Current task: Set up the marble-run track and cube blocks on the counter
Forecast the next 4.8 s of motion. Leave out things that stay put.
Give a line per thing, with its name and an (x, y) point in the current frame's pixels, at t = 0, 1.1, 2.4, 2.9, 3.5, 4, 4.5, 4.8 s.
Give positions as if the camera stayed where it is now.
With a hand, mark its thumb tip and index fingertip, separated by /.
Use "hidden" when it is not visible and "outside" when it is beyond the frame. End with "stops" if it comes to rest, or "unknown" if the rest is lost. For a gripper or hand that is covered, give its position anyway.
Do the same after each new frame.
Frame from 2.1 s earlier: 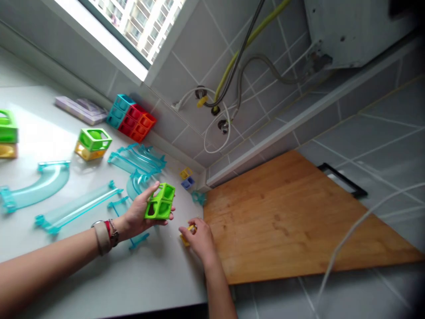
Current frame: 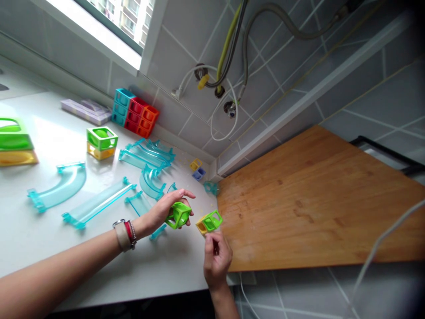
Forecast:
green cube block: (178, 214) (168, 188) (194, 172) (203, 166) (202, 168) (202, 170) (202, 168) (204, 171)
left hand: (185, 190)/(193, 198) (189, 165)/(178, 175) (205, 157)/(199, 159) (210, 152)/(205, 154) (208, 156)/(204, 157) (209, 164)/(206, 161) (205, 171)/(202, 163) (206, 178)/(208, 165)
right hand: (209, 239)/(204, 242) (170, 247)/(165, 253) (170, 248)/(166, 253) (172, 246)/(167, 251) stops

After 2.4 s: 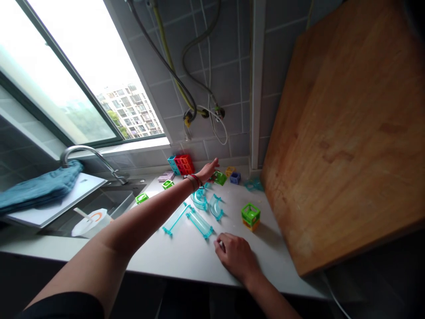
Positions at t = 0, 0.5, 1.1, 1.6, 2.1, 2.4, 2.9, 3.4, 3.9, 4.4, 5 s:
green cube block: (220, 178) (233, 169) (235, 171) stops
left hand: (220, 163)/(221, 167) (229, 155)/(230, 158) (232, 159)/(232, 161) (238, 164)/(236, 163) (237, 172)/(233, 167) (241, 178)/(238, 166) (240, 176)/(237, 169) (236, 184)/(234, 166) (190, 164)/(188, 158) (191, 161)/(189, 157) (191, 153)/(189, 151)

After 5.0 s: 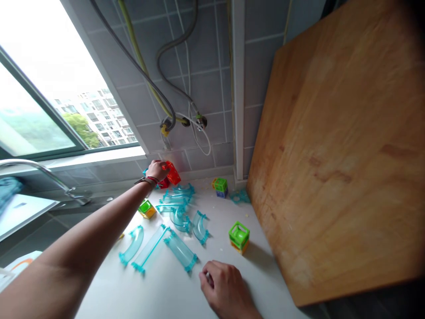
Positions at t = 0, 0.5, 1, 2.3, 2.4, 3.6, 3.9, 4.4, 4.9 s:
orange cube block: (176, 180) (188, 242) (200, 265) (206, 275) (203, 271) (134, 264) (154, 256) (149, 221) (126, 207)
orange cube block: (173, 174) (168, 247) (180, 275) (202, 289) (200, 288) (124, 272) (141, 267) (149, 250) (154, 250)
orange cube block: (169, 167) (147, 252) (157, 287) hidden hidden (97, 289) (122, 279) hidden hidden
left hand: (170, 165)/(167, 163) (153, 253)/(150, 246) (161, 282)/(167, 273) (198, 307)/(199, 273) (194, 299)/(197, 269) (142, 282)/(143, 244) (158, 267)/(160, 236) (158, 256)/(161, 231) (160, 259)/(165, 235)
right hand: (204, 274)/(203, 279) (211, 263)/(212, 240) (212, 271)/(206, 252) unknown

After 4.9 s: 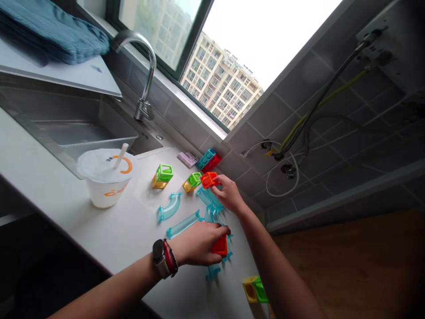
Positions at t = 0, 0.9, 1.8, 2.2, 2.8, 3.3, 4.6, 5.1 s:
orange cube block: (209, 180) (201, 172) stops
orange cube block: (220, 245) (217, 233) (232, 260) (234, 262) (234, 264) (245, 259) (168, 165) (171, 164)
left hand: (220, 257)/(230, 238) (218, 243)/(225, 224) (228, 279)/(244, 227) (228, 284)/(245, 233) (226, 286)/(247, 236) (235, 284)/(245, 234) (225, 272)/(234, 252) (229, 271)/(236, 257)
right hand: (212, 186)/(211, 185) (217, 189)/(218, 180) (232, 271)/(235, 246) (238, 274)/(237, 252) (236, 276)/(237, 256) (251, 260)/(247, 253) (156, 166)/(166, 154) (240, 240)/(233, 234)

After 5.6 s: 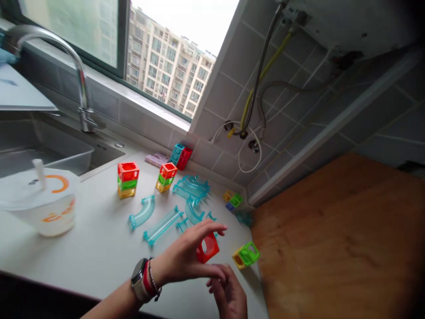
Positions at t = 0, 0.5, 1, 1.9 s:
orange cube block: (207, 247) (212, 250) (209, 247) (245, 200)
left hand: (223, 281)/(227, 231) (219, 239)/(219, 226) (212, 227)/(215, 233) (253, 203)/(245, 193)
right hand: (215, 281)/(211, 270) (216, 293)/(214, 270) (203, 294)/(207, 259) (236, 275)/(232, 281)

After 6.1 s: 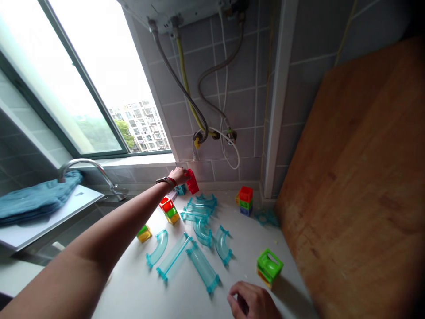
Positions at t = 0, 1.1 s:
stack of red cube blocks: (191, 182) (212, 293)
left hand: (192, 177)/(191, 173) (199, 304)/(184, 268)

